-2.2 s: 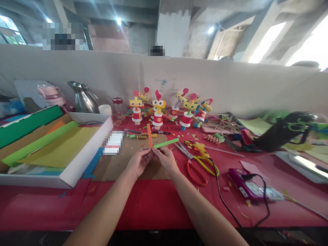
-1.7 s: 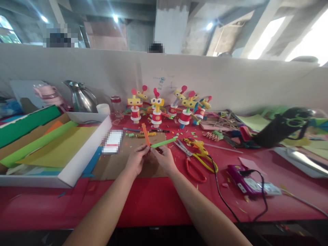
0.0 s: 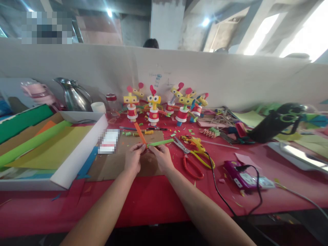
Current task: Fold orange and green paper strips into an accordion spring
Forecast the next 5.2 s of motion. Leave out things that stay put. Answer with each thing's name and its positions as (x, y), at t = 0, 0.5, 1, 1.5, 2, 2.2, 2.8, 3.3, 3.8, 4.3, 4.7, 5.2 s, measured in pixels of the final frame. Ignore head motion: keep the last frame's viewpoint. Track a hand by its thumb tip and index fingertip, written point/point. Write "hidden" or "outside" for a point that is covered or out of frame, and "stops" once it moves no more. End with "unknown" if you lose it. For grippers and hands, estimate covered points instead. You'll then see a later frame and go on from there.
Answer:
left hand: (148, 143)/(145, 144) (149, 144)/(147, 143) (150, 146)/(148, 145) (145, 146)/(145, 144) (147, 148)/(145, 145) (147, 148)/(145, 145) (148, 144)/(143, 141) (147, 147)/(142, 140) (145, 144)/(140, 140) (147, 146)/(144, 145) (147, 148)/(145, 146) (146, 144)/(141, 140)
right hand: (150, 146)/(149, 145) (150, 146)/(150, 144) (151, 145)/(153, 143) (147, 150)/(148, 143) (147, 150)/(148, 148) (147, 150)/(148, 148) (150, 145)/(152, 140) (150, 147)/(152, 140) (165, 136)/(164, 139) (145, 150)/(148, 149) (146, 150)/(149, 152) (147, 148)/(149, 143)

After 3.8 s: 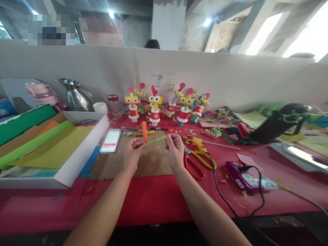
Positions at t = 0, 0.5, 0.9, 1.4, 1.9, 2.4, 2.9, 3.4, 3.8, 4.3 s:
left hand: (147, 144)/(141, 140) (148, 147)/(145, 145) (148, 148)/(146, 146) (147, 144)/(142, 140) (150, 145)/(148, 144) (150, 145)/(148, 146) (149, 145)/(147, 146) (151, 145)/(149, 146) stops
right hand: (166, 136)/(165, 139) (147, 150)/(149, 149) (147, 150)/(150, 152) (148, 148)/(150, 143) (152, 145)/(150, 145) (152, 146)/(151, 145) (152, 146)/(152, 146) (153, 146)/(154, 146) (151, 146)/(152, 147) (152, 146)/(156, 148)

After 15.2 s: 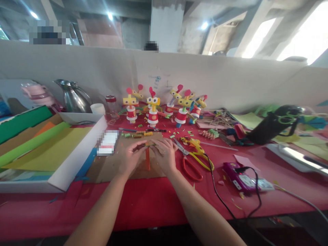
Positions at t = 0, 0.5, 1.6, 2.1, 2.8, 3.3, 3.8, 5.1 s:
right hand: (152, 145)/(150, 140) (151, 146)/(147, 144) (150, 145)/(149, 147) (150, 146)/(150, 148) (149, 147)/(150, 148) (148, 150)/(147, 143) (147, 152)/(146, 144) (146, 151)/(144, 147)

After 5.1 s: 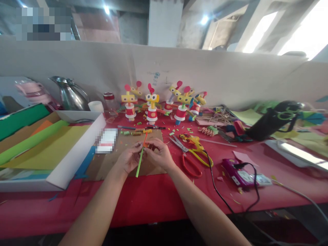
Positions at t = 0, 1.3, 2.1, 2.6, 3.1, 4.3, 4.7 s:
right hand: (145, 149)/(143, 144) (147, 145)/(145, 142) (150, 143)/(147, 142) (150, 144)/(147, 143) (154, 143)/(152, 145) (148, 144)/(149, 142) (148, 144)/(146, 146)

